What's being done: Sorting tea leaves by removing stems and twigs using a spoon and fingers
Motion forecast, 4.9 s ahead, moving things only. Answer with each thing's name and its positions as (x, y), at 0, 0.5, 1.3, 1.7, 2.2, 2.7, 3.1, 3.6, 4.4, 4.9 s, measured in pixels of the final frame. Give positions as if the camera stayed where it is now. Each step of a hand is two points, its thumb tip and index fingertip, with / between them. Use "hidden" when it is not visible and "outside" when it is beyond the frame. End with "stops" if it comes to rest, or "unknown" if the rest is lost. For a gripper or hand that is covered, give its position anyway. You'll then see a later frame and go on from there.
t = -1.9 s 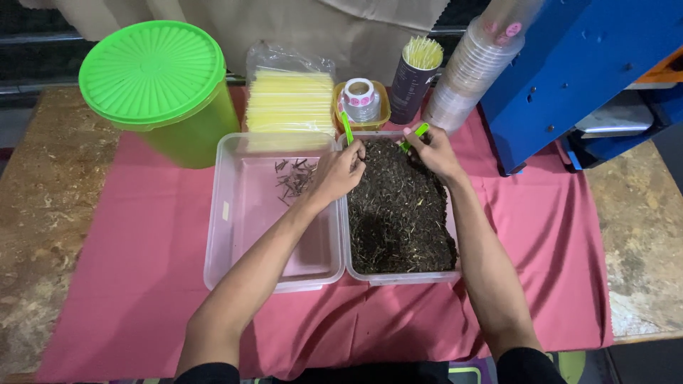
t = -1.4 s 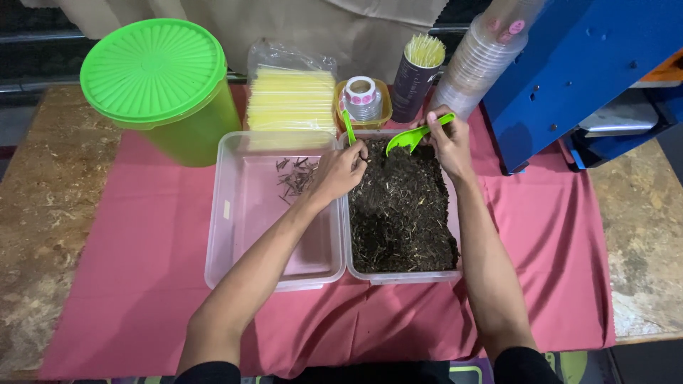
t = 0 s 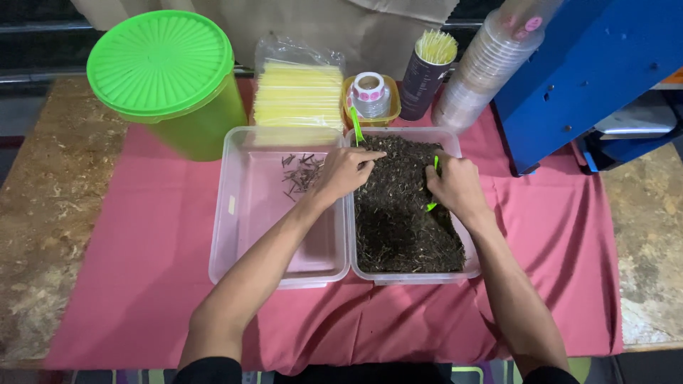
green plastic spoon: (434, 192) (422, 173) (439, 193) (427, 178) (414, 152) (426, 126) (437, 170) (424, 169) (422, 149) (410, 125)
left hand: (372, 163)/(383, 160) (367, 156)/(382, 133) (371, 158)/(384, 146) (377, 163)/(390, 153) (371, 155)/(382, 145) (373, 158)/(381, 151) (377, 157)/(381, 152) (382, 168)/(370, 168) (377, 152)/(370, 158) (376, 151)/(370, 155)
right hand: (428, 168)/(434, 158) (423, 148)/(423, 144) (427, 170)/(436, 164) (425, 151)/(421, 140) (412, 125)/(409, 111) (429, 104)/(430, 99) (428, 145)/(440, 146) (421, 152)/(416, 157) (420, 132)/(419, 139) (410, 125)/(408, 123)

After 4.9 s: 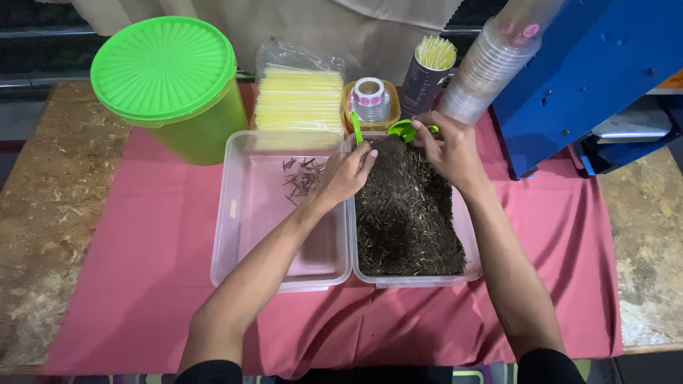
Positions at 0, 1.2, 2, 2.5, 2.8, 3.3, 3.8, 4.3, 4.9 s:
green plastic spoon: (410, 129) (412, 178) (405, 129) (395, 128) (415, 126) (415, 160) (414, 157) (413, 150) (413, 149)
left hand: (376, 155)/(371, 158) (376, 153)/(369, 159) (374, 157)/(374, 154) (374, 159)/(375, 152) (374, 161)/(376, 154) (373, 160)/(378, 155) (371, 161)/(378, 154) (374, 163)/(378, 157) (379, 163)/(389, 155)
right hand: (410, 129)/(408, 127) (414, 156)/(409, 159) (406, 113)/(409, 111) (399, 127)/(395, 123) (418, 116)/(414, 112) (427, 132)/(417, 129) (425, 131)/(417, 126) (428, 127)/(422, 122) (430, 125)/(424, 119)

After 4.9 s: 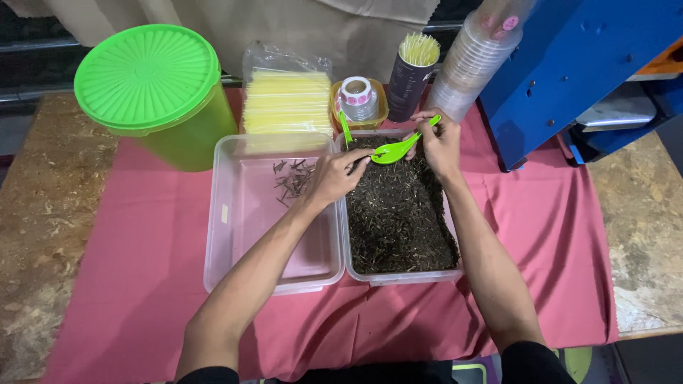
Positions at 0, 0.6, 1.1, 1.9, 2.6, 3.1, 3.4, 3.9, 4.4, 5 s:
green plastic spoon: (402, 146) (405, 146) (404, 146) (397, 123) (384, 133) (398, 136) (403, 130) (400, 134) stops
thin brown tea twig: hidden hidden hidden hidden hidden hidden (370, 151) (360, 149) (276, 164) hidden
left hand: (368, 162)/(378, 154) (365, 160)/(375, 155) (369, 160)/(377, 149) (359, 154)/(363, 148) (361, 153)/(362, 150) (363, 155)/(362, 150) (364, 157)/(368, 152) (347, 148)/(353, 144) (265, 160)/(270, 162) (259, 175)/(268, 176)
right hand: (418, 122)/(412, 117) (420, 122)/(414, 119) (421, 121)/(414, 117) (399, 119)/(398, 116) (388, 135)/(385, 129) (400, 129)/(396, 119) (406, 122)/(403, 117) stops

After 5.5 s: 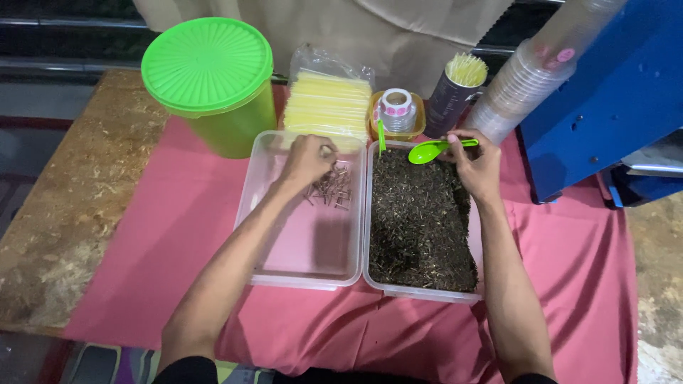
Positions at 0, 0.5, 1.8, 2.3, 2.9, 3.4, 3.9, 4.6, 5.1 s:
green plastic spoon: (437, 148) (452, 147) (460, 162) (453, 160) (452, 156) (444, 153) (427, 149) (391, 216) (411, 198)
left hand: (334, 158)/(339, 158) (405, 160)/(411, 156) (400, 157)/(405, 153) (401, 159)/(406, 155) (400, 159)/(405, 156) (398, 151)/(402, 149) (393, 143)/(395, 137) stops
right hand: (448, 136)/(447, 133) (471, 131)/(468, 130) (459, 142)/(458, 140) (446, 147)/(446, 141) (449, 141)/(447, 139) (453, 142)/(452, 127) (453, 138)/(439, 130) (397, 210)/(384, 205) (417, 190)/(406, 186)

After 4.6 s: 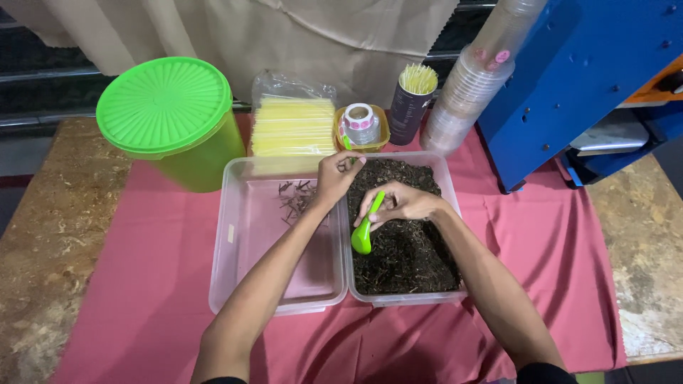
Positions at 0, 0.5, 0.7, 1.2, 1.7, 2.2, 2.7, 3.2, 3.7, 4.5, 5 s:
green plastic spoon: (365, 227) (382, 206) (392, 201) (375, 156) (374, 171) (400, 156) (406, 164) (396, 166) (383, 164) (396, 162) (377, 161)
green plastic spoon: (347, 145) (347, 145) (347, 145) (350, 155) (354, 160) (373, 157) (372, 160) (368, 160) (360, 165) stops
left hand: (364, 160)/(364, 155) (360, 158)/(362, 154) (357, 155)/(360, 152) (337, 145)/(346, 140) (340, 146)/(348, 143) (353, 150)/(359, 149) (362, 161)/(368, 150) (365, 157)/(369, 149) (358, 156)/(362, 144) (359, 159)/(359, 144) (356, 155)/(354, 144)
right hand: (370, 220)/(357, 218) (387, 199)/(376, 196) (394, 189)/(387, 183) (379, 158)/(378, 148) (376, 168)/(370, 162) (402, 151)/(400, 147) (414, 153)/(413, 154) (402, 160)/(400, 158) (391, 160)/(389, 156) (400, 155)/(399, 150) (381, 162)/(380, 158)

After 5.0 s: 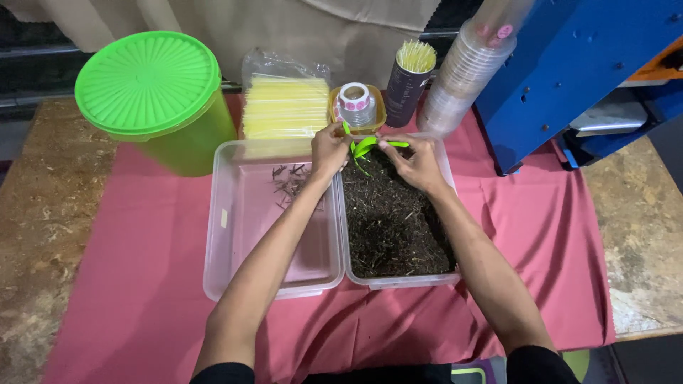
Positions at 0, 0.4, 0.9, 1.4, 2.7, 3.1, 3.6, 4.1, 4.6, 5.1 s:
green plastic spoon: (374, 143) (377, 141) (376, 152) (367, 153) (383, 137) (366, 151) (389, 156) (418, 132) (431, 140) (414, 155)
green plastic spoon: (353, 148) (359, 147) (361, 139) (359, 134) (353, 134) (347, 127) (355, 143) (355, 145) (354, 132) (354, 132)
left hand: (352, 137)/(350, 126) (357, 136)/(354, 132) (361, 129)/(362, 123) (358, 127)/(356, 115) (352, 125)/(355, 118) (342, 115)/(343, 107) (350, 130)/(354, 122) (355, 128)/(351, 110) (374, 147)/(378, 144) (373, 148)/(375, 147)
right hand: (378, 145)/(377, 139) (384, 144)/(382, 138) (379, 153)/(374, 150) (373, 160)/(369, 155) (392, 140)/(390, 134) (374, 162)/(368, 155) (395, 152)/(391, 147) (430, 116)/(429, 126) (445, 111)/(447, 126) (410, 132)/(419, 141)

